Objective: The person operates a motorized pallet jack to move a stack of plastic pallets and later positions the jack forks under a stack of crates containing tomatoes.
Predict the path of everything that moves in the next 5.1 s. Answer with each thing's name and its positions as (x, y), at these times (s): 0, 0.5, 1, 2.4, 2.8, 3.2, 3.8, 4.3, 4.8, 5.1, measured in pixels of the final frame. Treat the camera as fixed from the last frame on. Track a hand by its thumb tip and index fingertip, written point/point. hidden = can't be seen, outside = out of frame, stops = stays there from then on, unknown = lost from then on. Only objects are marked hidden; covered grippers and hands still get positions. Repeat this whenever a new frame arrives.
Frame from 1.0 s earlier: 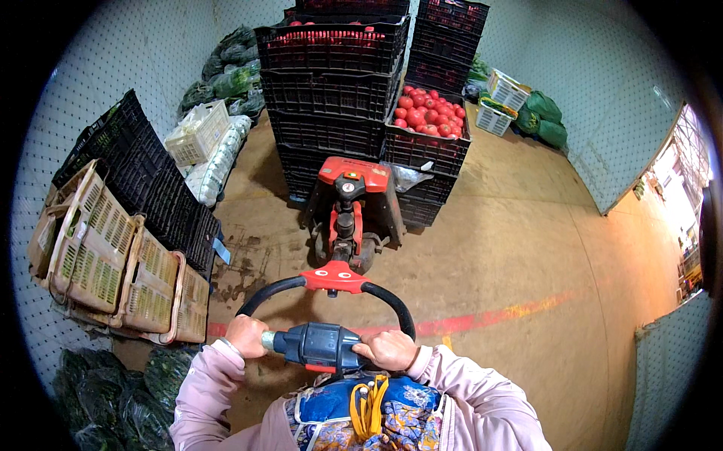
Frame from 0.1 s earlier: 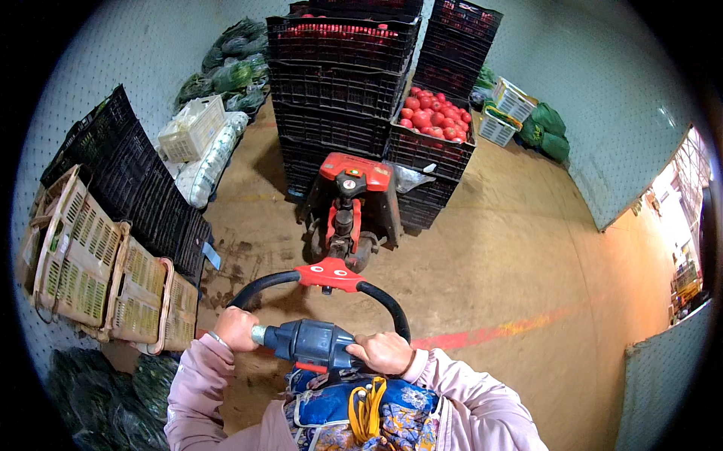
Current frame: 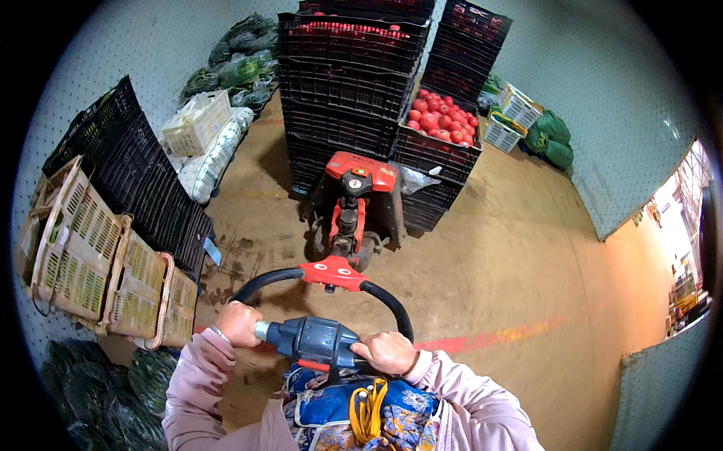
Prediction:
red motorized pallet jack: (348, 216) (335, 202) (322, 195) (325, 169) (316, 182) (321, 184) (321, 171) (351, 159) (366, 161) (368, 159)
stack of black tomato crates: (378, 104) (352, 109) (337, 102) (340, 87) (327, 97) (328, 94) (336, 85) (373, 87) (388, 93) (390, 92)
left hand: (260, 334)/(255, 328) (286, 310)/(287, 305) (314, 292)/(314, 290) (320, 216)/(319, 203) (354, 181)/(355, 171) (375, 179)/(378, 176) (341, 186)/(345, 173) (309, 246)/(315, 237) (335, 251)/(337, 243) (333, 246)/(337, 239)
right hand: (352, 348)/(367, 350) (387, 327)/(394, 323) (408, 295)/(413, 305) (426, 229)/(422, 235) (456, 182)/(454, 194) (448, 167)/(450, 184) (464, 198)/(464, 211) (404, 242)/(407, 252) (422, 239)/(426, 246) (421, 233)/(428, 242)

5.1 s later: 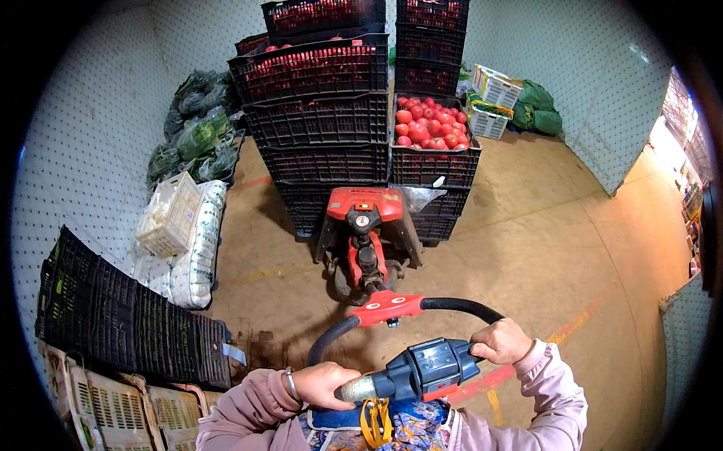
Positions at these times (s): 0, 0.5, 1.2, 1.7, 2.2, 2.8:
red motorized pallet jack: (365, 253) (363, 253) (358, 265) (351, 267) (348, 274) (359, 280)
stack of black tomato crates: (361, 126) (359, 128) (356, 149) (346, 152) (344, 170) (358, 181)
left hand: (352, 408)/(356, 392) (352, 408)/(355, 392) (345, 401)/(347, 387) (345, 399)/(350, 386) (347, 392)/(348, 381) (345, 387)/(345, 377)
right hand: (470, 351)/(481, 349) (468, 352)/(477, 350) (449, 361)/(458, 358) (449, 357)/(460, 357) (439, 360)/(450, 356) (432, 359)/(442, 355)

